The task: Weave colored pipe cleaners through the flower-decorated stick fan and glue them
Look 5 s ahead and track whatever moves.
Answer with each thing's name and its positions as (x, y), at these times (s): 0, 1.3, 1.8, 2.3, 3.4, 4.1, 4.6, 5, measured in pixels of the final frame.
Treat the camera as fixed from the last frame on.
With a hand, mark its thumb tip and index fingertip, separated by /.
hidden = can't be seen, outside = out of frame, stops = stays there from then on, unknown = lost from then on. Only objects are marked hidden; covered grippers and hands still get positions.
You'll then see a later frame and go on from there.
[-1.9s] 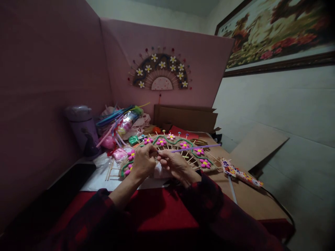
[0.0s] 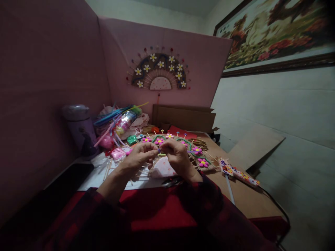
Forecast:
purple pipe cleaner: (161, 150) (190, 159) (191, 159) (188, 157) (158, 146) (160, 148) hidden hidden
right hand: (163, 148)/(161, 151) (162, 150)/(161, 152) (163, 149)/(163, 151) (161, 155)/(159, 158) (159, 151)/(156, 152) (162, 152)/(161, 155) (160, 153)/(159, 157) (162, 150)/(163, 154)

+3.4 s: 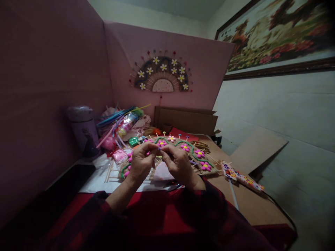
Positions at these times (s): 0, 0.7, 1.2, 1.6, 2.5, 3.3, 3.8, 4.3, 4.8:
purple pipe cleaner: (161, 149) (163, 150) hidden hidden (164, 155) (160, 151) (166, 154) (162, 149) (160, 148)
left hand: (161, 150)/(160, 150) (162, 151)/(162, 152) (157, 153)/(160, 154) (160, 151)/(163, 153) (163, 155)/(163, 162) (160, 147)/(158, 155) (167, 157)/(165, 163) (162, 149)/(159, 157) (160, 149)/(160, 158)
right hand: (162, 153)/(159, 154) (165, 154)/(164, 157) (162, 155)/(162, 159) (165, 152)/(166, 156) (166, 155)/(167, 160) (164, 153)/(163, 155) (167, 149)/(168, 153) (165, 156)/(164, 161) (164, 151)/(161, 152)

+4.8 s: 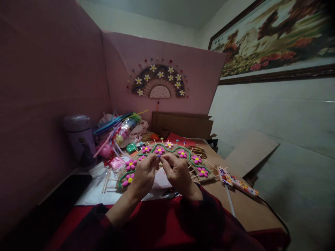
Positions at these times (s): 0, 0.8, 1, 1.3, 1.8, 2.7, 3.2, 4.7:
right hand: (162, 160)/(159, 161) (164, 161)/(162, 164) (164, 162)/(164, 167) (164, 164)/(165, 170) (164, 160)/(163, 166) (166, 159)/(166, 167) (164, 163)/(162, 165) (164, 163)/(160, 165)

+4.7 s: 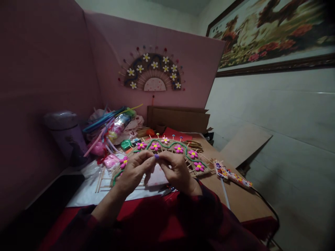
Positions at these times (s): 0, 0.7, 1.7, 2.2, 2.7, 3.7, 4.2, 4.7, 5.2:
purple pipe cleaner: (157, 157) (156, 158) (158, 163) (159, 163) (159, 164) (157, 159) (157, 161) (155, 157) (155, 157)
left hand: (155, 158)/(156, 163) (155, 161)/(156, 165) (159, 162)/(157, 171) (161, 163)/(158, 170) (161, 165)/(159, 169) (159, 160)/(158, 165) (156, 162)/(156, 167) (156, 155)/(156, 161) (158, 157)/(155, 161)
right hand: (159, 161)/(155, 163) (159, 161)/(158, 165) (161, 166)/(162, 170) (159, 163)/(162, 168) (161, 166)/(165, 169) (159, 160)/(161, 167) stops

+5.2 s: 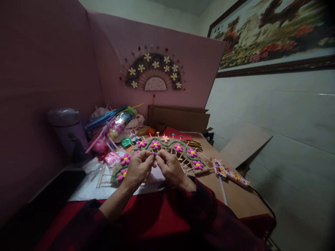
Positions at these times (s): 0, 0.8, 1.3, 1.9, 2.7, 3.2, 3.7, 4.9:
purple pipe cleaner: (155, 154) (155, 154) (156, 155) (166, 152) (156, 148) (156, 144) (153, 141) (166, 142)
gold-handled scissors: (193, 144) (193, 144) (193, 144) (193, 144) (191, 141) (189, 139) (207, 130) (172, 169)
left hand: (157, 155)/(155, 159) (156, 154)/(154, 158) (155, 154)/(155, 152) (149, 151)/(147, 147) (142, 148)/(140, 144) (141, 149)/(139, 144) (141, 148)/(139, 144) (151, 155)/(150, 152)
right hand: (157, 157)/(157, 164) (155, 158)/(155, 165) (161, 158)/(156, 158) (227, 166)/(221, 166) (199, 143)/(194, 143) (197, 143)/(196, 137) (203, 142)/(201, 135) (165, 188)/(171, 166)

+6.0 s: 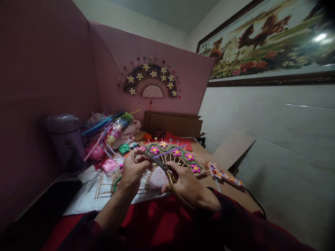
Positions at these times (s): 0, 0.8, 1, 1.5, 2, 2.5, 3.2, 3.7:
gold-handled scissors: (169, 174) (197, 140) (186, 142) (189, 146) stops
left hand: (153, 163)/(145, 153) (152, 156)/(143, 153) (153, 158)/(143, 155) (154, 158)/(144, 156) (153, 158)/(146, 154) (159, 161)/(154, 160) (162, 161)/(161, 162) (161, 162)/(161, 161)
right hand: (161, 187)/(164, 171) (200, 143)/(199, 138) (191, 146)/(188, 140) (186, 131)/(182, 129) (177, 189)/(169, 181) (160, 163)/(157, 164) (164, 164)/(162, 163) (162, 164)/(161, 167)

